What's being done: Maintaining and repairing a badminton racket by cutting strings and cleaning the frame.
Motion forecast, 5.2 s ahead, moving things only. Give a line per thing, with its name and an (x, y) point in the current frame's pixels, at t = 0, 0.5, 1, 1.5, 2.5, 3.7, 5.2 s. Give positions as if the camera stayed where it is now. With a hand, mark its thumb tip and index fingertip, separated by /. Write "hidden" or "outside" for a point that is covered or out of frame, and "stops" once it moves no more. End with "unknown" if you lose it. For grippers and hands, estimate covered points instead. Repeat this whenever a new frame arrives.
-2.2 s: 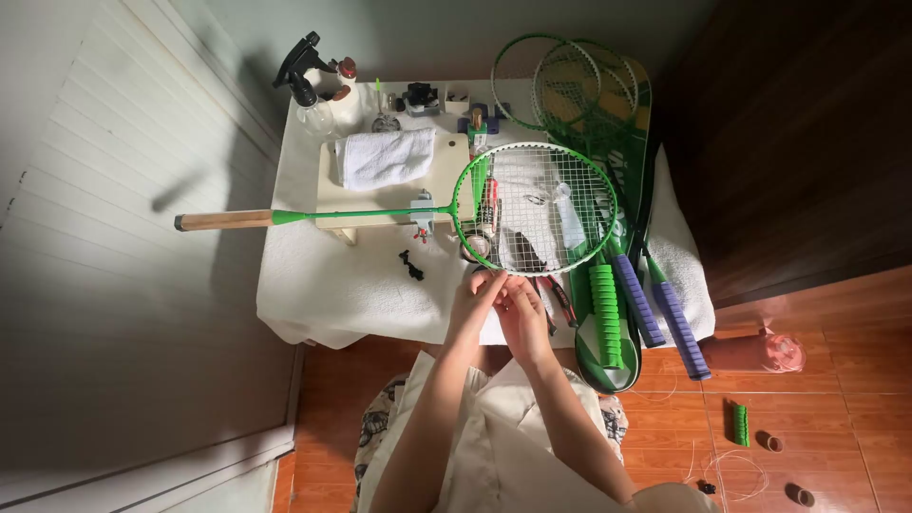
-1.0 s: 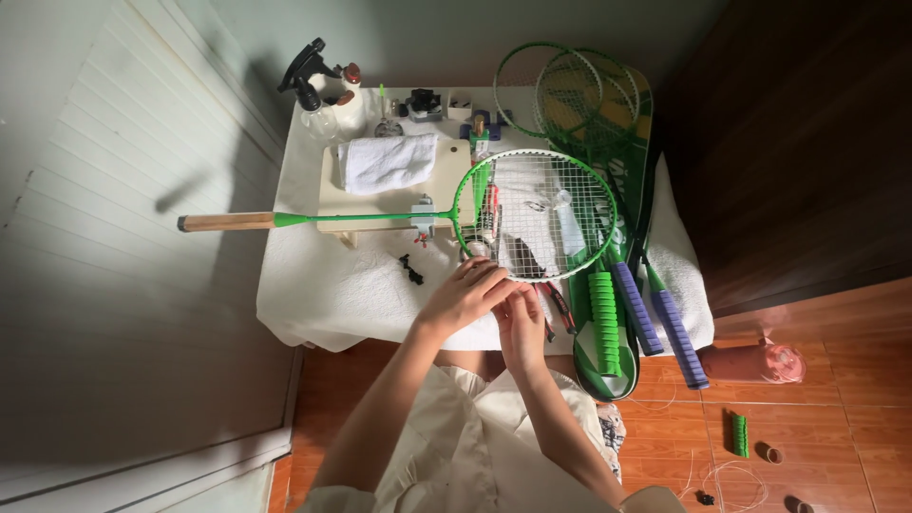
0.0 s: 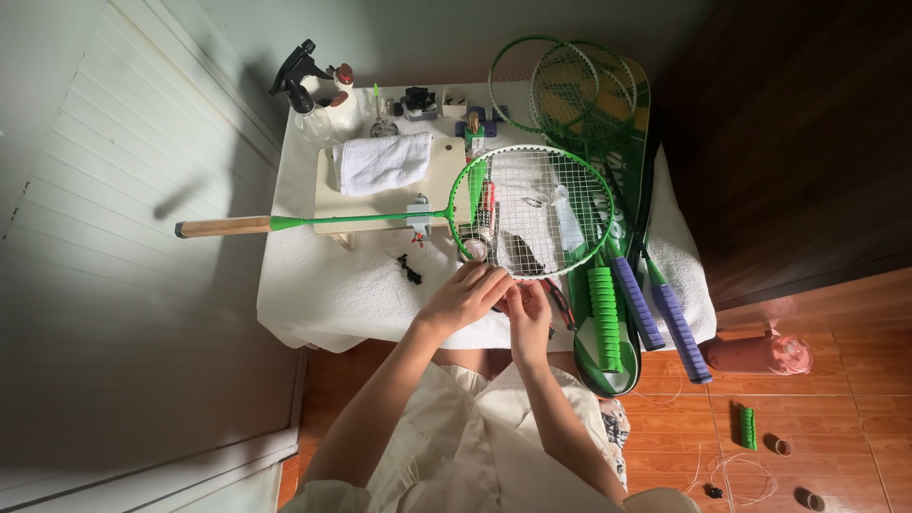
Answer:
left hand: (498, 291)/(507, 275) (495, 295)/(510, 277) (489, 295)/(503, 278) (501, 291)/(490, 282) (490, 291)/(489, 288) (500, 287)/(500, 286) (495, 294)/(506, 275)

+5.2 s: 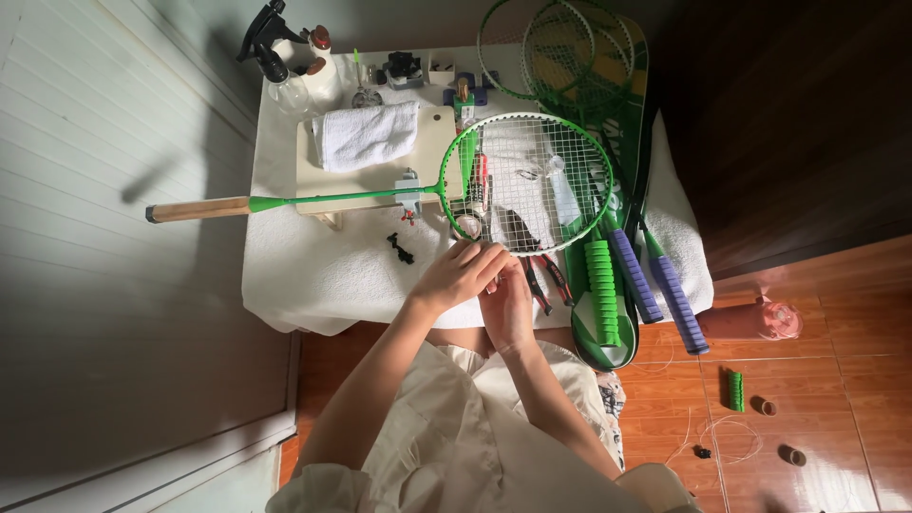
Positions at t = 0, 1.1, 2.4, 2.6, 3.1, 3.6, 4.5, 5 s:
left hand: (492, 270)/(503, 250) (479, 272)/(491, 255) (490, 264)/(493, 252) (490, 263)/(493, 250) (493, 262)/(489, 246) (500, 271)/(503, 267) (505, 284)/(502, 271) (421, 383)/(423, 374)
right hand: (510, 264)/(500, 264) (508, 263)/(521, 260) (518, 266)/(529, 260) (507, 263)/(511, 257) (520, 273)/(522, 272) (518, 267)/(511, 269) (514, 284)/(525, 259) (465, 263)/(484, 232)

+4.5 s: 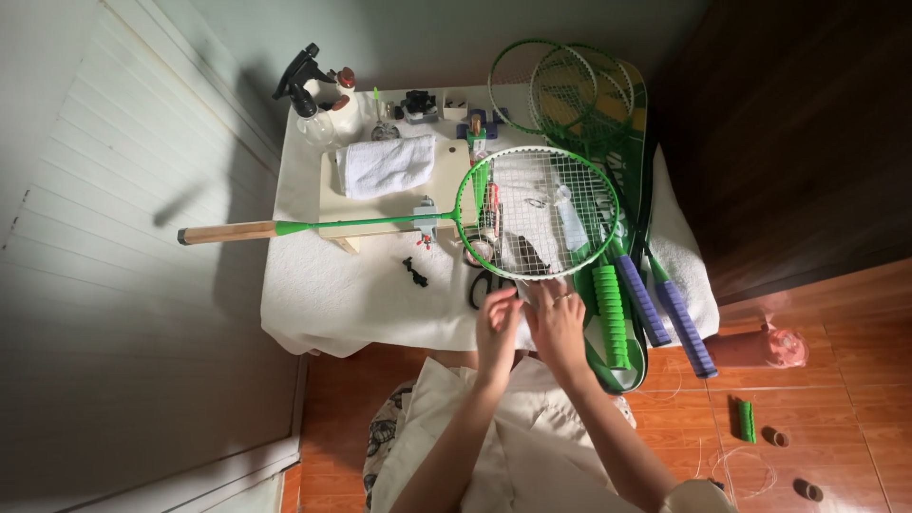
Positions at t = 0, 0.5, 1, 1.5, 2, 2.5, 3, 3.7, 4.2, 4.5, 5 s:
black-handled scissors: (496, 266) (492, 269) (562, 369) (622, 315) (581, 277) (574, 280) (575, 304) (458, 292) stops
left hand: (516, 305)/(513, 293) (434, 402)/(436, 394) (499, 395)/(501, 388) (501, 392)/(503, 388) (500, 391)/(504, 387) (501, 391)/(504, 388) (501, 391)/(504, 388) (487, 382)/(484, 383) (440, 249)/(431, 207) (430, 243)/(435, 206) (425, 243)/(435, 208)
right hand: (526, 305)/(537, 281) (477, 286)/(495, 256) (571, 392)/(554, 368) (649, 351)/(648, 318) (609, 304)/(610, 271) (602, 304)/(612, 291) (601, 330)/(618, 313) (485, 311)/(487, 287) (423, 256)/(442, 231) (417, 254)/(430, 224) (415, 249)/(442, 200)

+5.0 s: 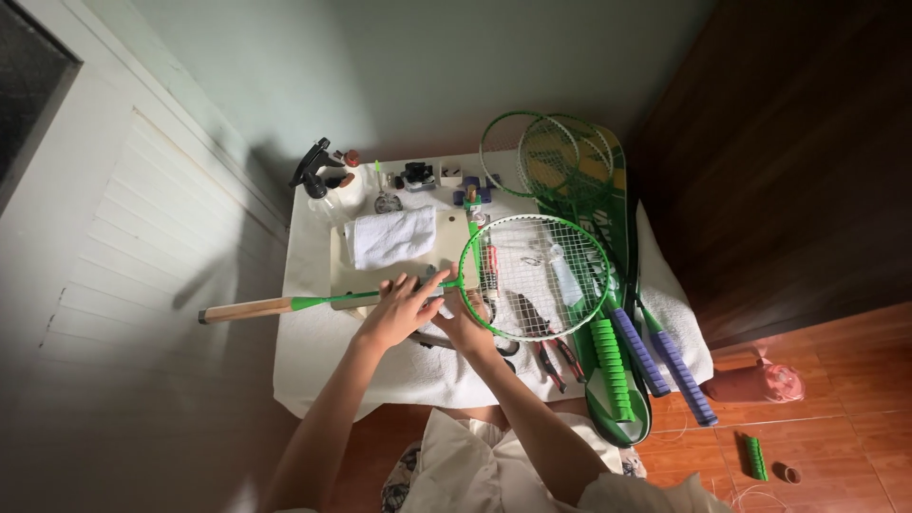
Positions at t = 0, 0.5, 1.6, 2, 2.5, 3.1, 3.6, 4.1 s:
left hand: (438, 304)/(446, 271) (441, 304)/(444, 271) (433, 302)/(443, 267) (433, 310)/(439, 268) (391, 313)/(380, 276) (343, 308)/(351, 298) stops
right hand: (429, 311)/(453, 264) (426, 313)/(450, 267) (434, 312)/(447, 270) (437, 314)/(449, 275) (444, 314)/(445, 319) (420, 315)/(429, 290) (409, 365)/(404, 343) (423, 338)/(429, 310)

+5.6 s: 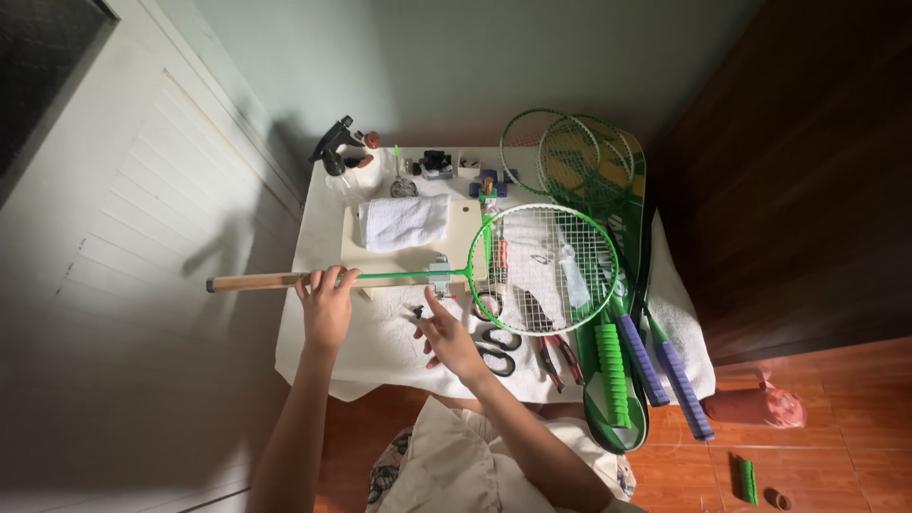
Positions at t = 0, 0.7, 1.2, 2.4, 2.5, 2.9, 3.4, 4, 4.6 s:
green and white badminton racket with bare wooden handle: (467, 272) (463, 150) (494, 146) (436, 220) (443, 234) (441, 259) (456, 263) (464, 260) (465, 262)
left hand: (345, 283)/(355, 274) (390, 268)/(386, 258) (494, 300)/(492, 296) (433, 205)/(465, 189) (437, 226)/(473, 220) (438, 256)/(468, 245) (455, 262)/(472, 254) (466, 260)/(480, 241) (470, 262)/(483, 233)
right hand: (422, 323)/(429, 287) (434, 348)/(420, 335) (465, 402)/(463, 388) (458, 442)/(453, 413) (462, 441)/(457, 411) (567, 310)/(556, 289) (534, 229)/(537, 211) (485, 264)/(472, 231) (473, 271)/(459, 243)

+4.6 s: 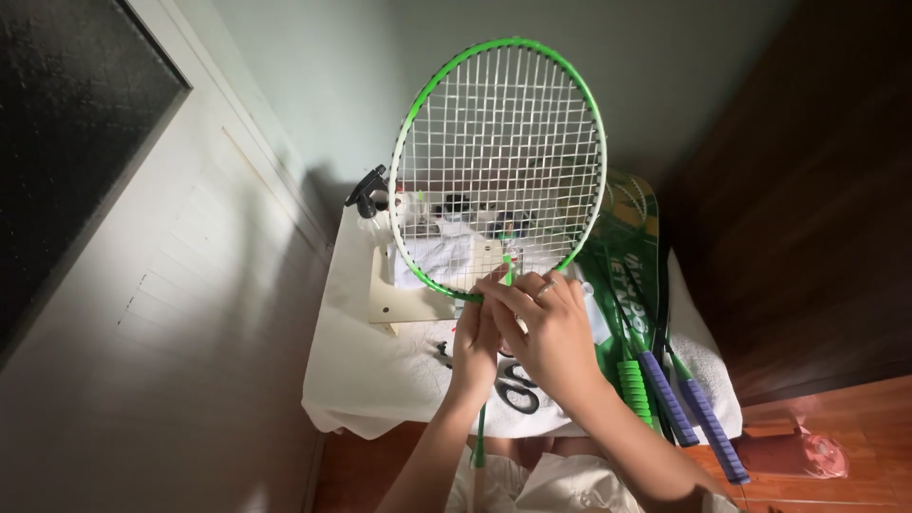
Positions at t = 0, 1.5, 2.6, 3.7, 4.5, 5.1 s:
green and white badminton racket with bare wooden handle: (486, 301) (486, 305) (492, 283) (548, 349) (562, 348) (561, 350)
left hand: (491, 301)/(502, 273) (485, 305)/(499, 292) (482, 281)/(506, 259) (546, 348)/(567, 346) (562, 346)/(582, 341) (566, 348)/(585, 343)
right hand: (497, 309)/(484, 283) (534, 285)/(523, 263) (597, 292)/(598, 268) (627, 255)/(619, 225) (636, 225)/(624, 201) (614, 232)/(602, 211)

